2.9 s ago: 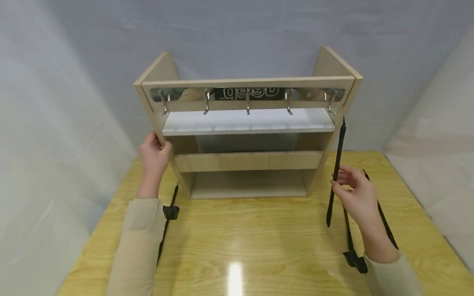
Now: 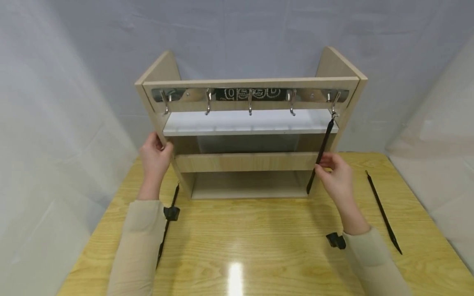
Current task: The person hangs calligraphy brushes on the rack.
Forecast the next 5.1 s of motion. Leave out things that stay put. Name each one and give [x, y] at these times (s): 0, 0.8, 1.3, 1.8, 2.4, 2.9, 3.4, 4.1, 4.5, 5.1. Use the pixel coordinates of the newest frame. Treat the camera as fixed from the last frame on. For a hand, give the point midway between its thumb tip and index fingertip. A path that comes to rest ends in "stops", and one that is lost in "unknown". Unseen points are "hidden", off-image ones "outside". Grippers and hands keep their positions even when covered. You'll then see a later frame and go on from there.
brown calligraphy brush with white label: [348, 219] [348, 219] [348, 219] [348, 219] [348, 219] [348, 219] [348, 219] [348, 218] [349, 220] [357, 202]
right hand: [309, 161] [307, 159] [309, 159] [323, 168] [338, 183] [339, 193] [338, 202] [337, 206] [337, 205] [347, 188]

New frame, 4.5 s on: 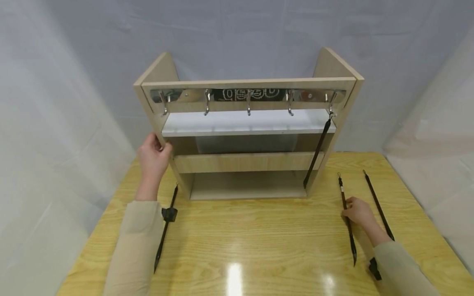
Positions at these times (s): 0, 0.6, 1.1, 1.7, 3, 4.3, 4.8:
brown calligraphy brush with white label: [347, 219] [355, 201] [355, 189] [346, 183] [308, 176] [300, 173] [294, 168]
right hand: [335, 205] [345, 187] [347, 181] [337, 180] [301, 175] [292, 170] [287, 167]

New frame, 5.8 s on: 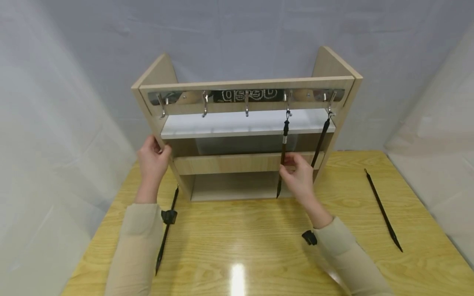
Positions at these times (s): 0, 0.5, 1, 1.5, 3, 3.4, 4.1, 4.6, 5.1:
black calligraphy brush: [383, 210] [383, 210] [383, 210] [383, 210] [383, 210] [383, 210] [383, 211] [383, 210] [381, 199]
right hand: [275, 161] [275, 160] [283, 165] [309, 175] [367, 192] [372, 199] [373, 206] [373, 207] [370, 198]

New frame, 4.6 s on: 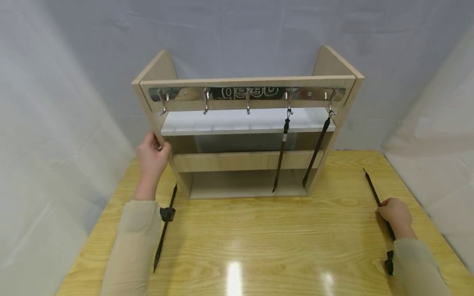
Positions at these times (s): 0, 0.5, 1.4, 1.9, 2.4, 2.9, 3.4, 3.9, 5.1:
black calligraphy brush: [381, 209] [379, 199] [355, 178] [335, 177] [305, 172] [280, 168] [267, 165] [265, 163] [248, 156]
right hand: [370, 206] [368, 198] [344, 185] [325, 188] [298, 185] [274, 179] [263, 174] [261, 172] [241, 166]

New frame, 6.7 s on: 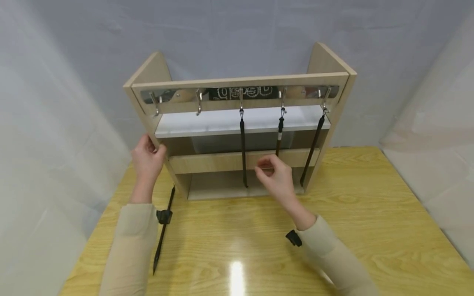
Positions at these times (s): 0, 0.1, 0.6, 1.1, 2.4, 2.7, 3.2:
left hand: [157, 143] [156, 143] [157, 142] [156, 142] [157, 140] [161, 147] [150, 178]
right hand: [250, 165] [257, 164] [304, 153] [326, 141] [318, 130] stops

